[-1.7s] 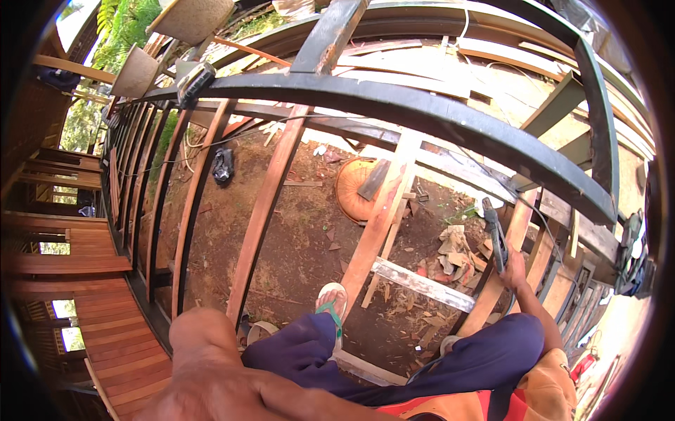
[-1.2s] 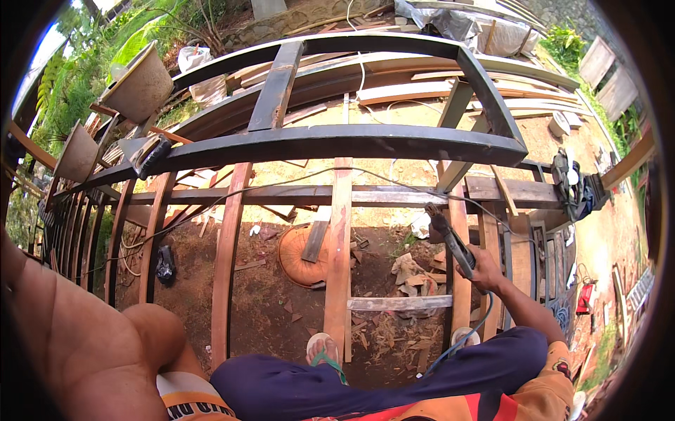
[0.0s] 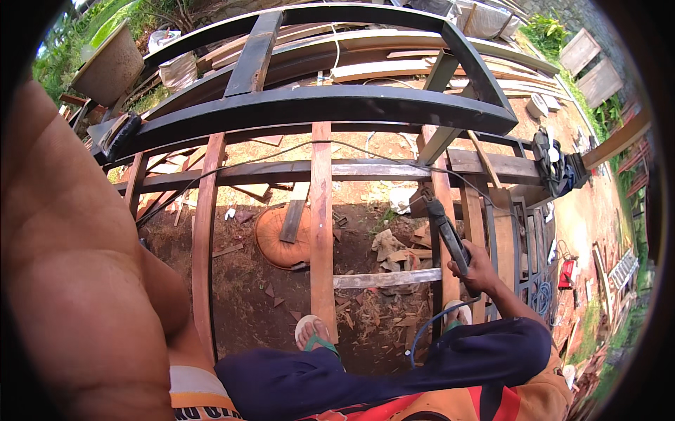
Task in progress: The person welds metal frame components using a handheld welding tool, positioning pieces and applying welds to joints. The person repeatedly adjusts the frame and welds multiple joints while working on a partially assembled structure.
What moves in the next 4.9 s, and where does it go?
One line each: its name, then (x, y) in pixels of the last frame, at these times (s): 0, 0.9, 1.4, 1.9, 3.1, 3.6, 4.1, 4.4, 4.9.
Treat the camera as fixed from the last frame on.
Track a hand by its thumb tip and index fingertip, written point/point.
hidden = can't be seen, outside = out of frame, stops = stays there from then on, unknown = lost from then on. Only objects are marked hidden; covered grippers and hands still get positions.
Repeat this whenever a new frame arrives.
black welding electrode holder with blue cable: (451, 240) (449, 250) (453, 255) (379, 276) (352, 282) (366, 300) (359, 268) (368, 278) (357, 281)
right hand: (450, 266)/(456, 260) (449, 275)/(453, 270) (455, 279)/(458, 272) (387, 300)/(393, 265) (364, 313)/(361, 285) (367, 309)/(367, 293) (369, 300)/(372, 275) (381, 295)/(377, 276) (369, 297)/(366, 277)

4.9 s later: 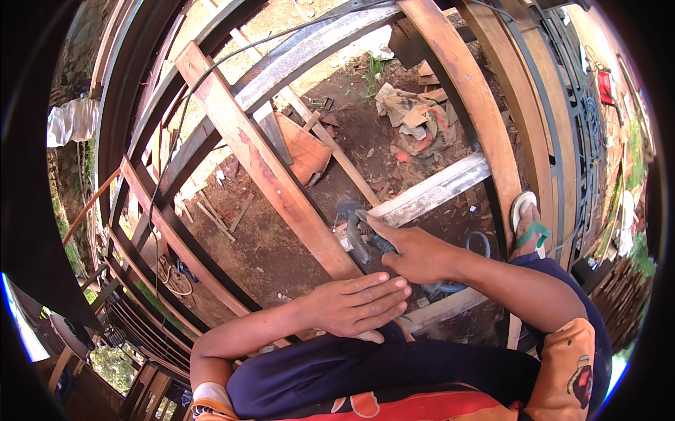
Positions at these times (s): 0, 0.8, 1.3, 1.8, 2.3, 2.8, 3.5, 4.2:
black welding electrode holder with blue cable: (365, 234) (378, 242) (364, 237) (365, 228) (364, 234) (385, 249) (382, 249) (365, 233)
left hand: (381, 338)/(402, 300) (371, 256)/(370, 190) (358, 245)/(353, 183) (303, 285)/(325, 188) (338, 297)/(346, 203) (375, 298)/(392, 223) (374, 294)/(391, 221) (314, 293)/(330, 192)
right hand: (389, 256)/(375, 215) (385, 261)/(370, 215) (380, 260)/(365, 212) (390, 255)/(381, 213) (384, 258)/(375, 213) (379, 261)/(387, 254) (380, 262)/(395, 259) (387, 256)/(378, 212)

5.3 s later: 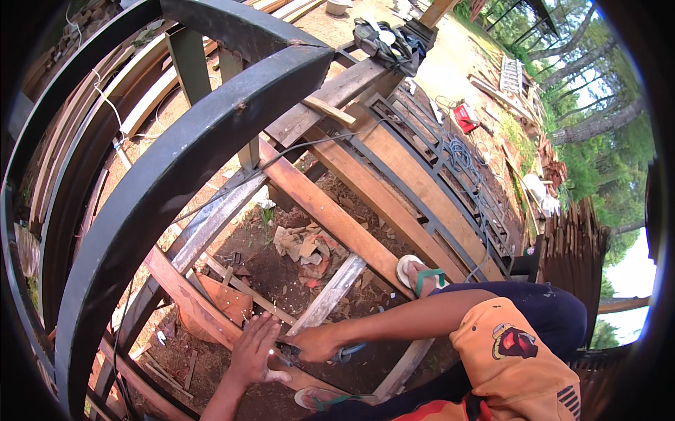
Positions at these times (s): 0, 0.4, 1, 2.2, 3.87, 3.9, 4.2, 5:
black welding electrode holder with blue cable: (288, 350) (295, 329) (288, 296) (305, 256) (447, 219) (451, 217) (459, 193) (405, 175)
left hand: (296, 380)/(276, 325) (299, 368)/(272, 319) (299, 372)/(260, 355) (238, 157)/(126, 110) (407, 208)/(383, 173) (411, 211)/(387, 177) (421, 235)/(404, 225) (418, 221)/(409, 222)
right hand: (299, 358)/(276, 335) (307, 341)/(300, 321) (309, 322)/(294, 290) (324, 281)/(310, 249) (446, 222)/(438, 217) (450, 220)/(442, 213) (472, 207)/(443, 204) (452, 273)/(452, 265)

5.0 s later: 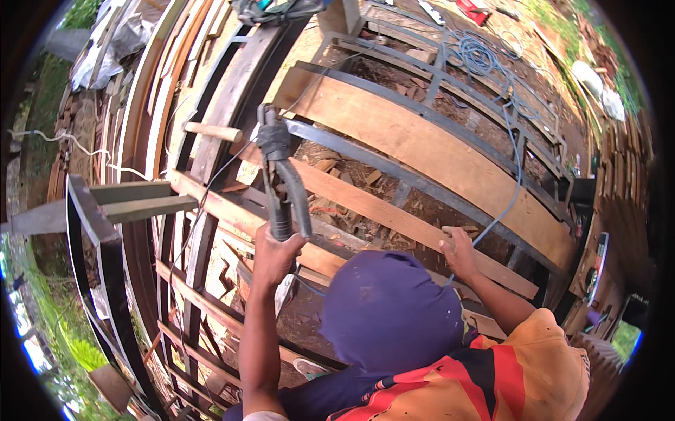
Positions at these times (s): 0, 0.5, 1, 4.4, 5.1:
black welding electrode holder with blue cable: (281, 184) (197, 236) (196, 242) (441, 159) (475, 196)
left hand: (305, 234)/(297, 236) (240, 281)/(237, 276) (243, 276)/(236, 264) (454, 204)/(442, 194) (479, 259)/(474, 238)
right hand: (442, 242)/(445, 230) (521, 310)/(528, 297) (512, 335)/(515, 330) (577, 221)/(577, 219) (618, 204)/(618, 197)

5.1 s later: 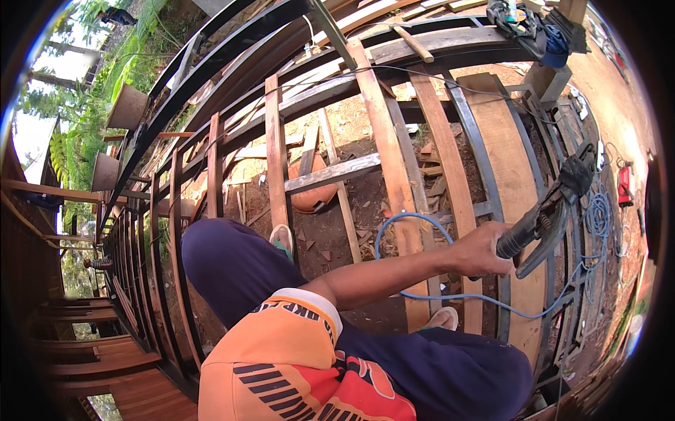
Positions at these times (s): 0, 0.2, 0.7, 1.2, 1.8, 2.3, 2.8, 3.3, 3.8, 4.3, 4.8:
black welding electrode holder with blue cable: (546, 219) (546, 210) (446, 191) (517, 223) (460, 231) (460, 228) (539, 217) (497, 156) (381, 75) (358, 81) (362, 102)
long thin welding rod: hidden (518, 214) (420, 200) (401, 191) (400, 175) (398, 174) (483, 140) (415, 113) (350, 105) hidden hidden
left hand: (509, 272)/(516, 258) (509, 273)/(522, 238) (455, 240)/(449, 226) (422, 196)/(427, 192) (406, 166)/(388, 154) (413, 169)/(397, 158) (268, 32)/(278, 41) (260, 78)/(257, 65) (276, 44)/(260, 42) (282, 43)/(268, 44) (273, 51)/(258, 61)

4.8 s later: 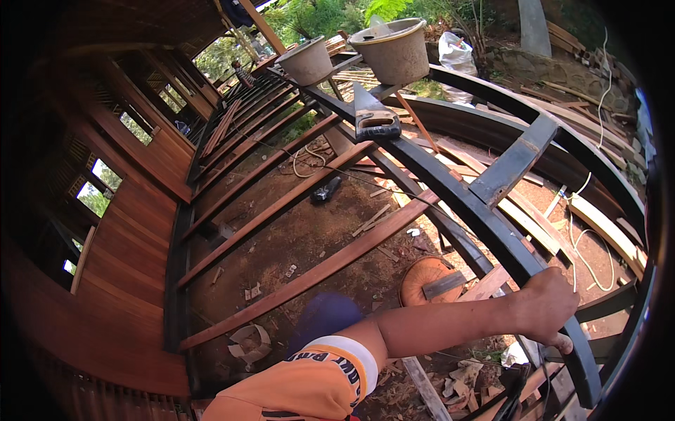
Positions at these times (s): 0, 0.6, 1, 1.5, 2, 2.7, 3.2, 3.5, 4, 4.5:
black welding electrode holder with blue cable: (513, 389) (497, 417) (468, 407) (466, 405) (463, 400) (474, 398) (469, 401) (474, 402) (465, 405) (463, 404)
long thin welding rod: hidden (491, 376) (466, 369) (454, 365) (464, 366) (471, 365) (471, 362) (466, 362) (456, 365) (468, 369)
left hand: (557, 354)/(551, 309) (568, 333)/(562, 284) (520, 401)/(557, 350) (445, 410)/(467, 387) (451, 384)/(462, 356) (447, 403)/(467, 371) (452, 381)/(463, 349) (442, 416)/(467, 383) (440, 418)/(465, 384) (446, 397)/(465, 359)
right hand: outside/(515, 402) outside/(510, 407) outside/(482, 402) (443, 420)/(475, 398) (438, 418)/(473, 393) (447, 416)/(478, 400) (446, 411)/(481, 396) (448, 416)/(484, 399) (443, 420)/(472, 399) (440, 419)/(471, 395)

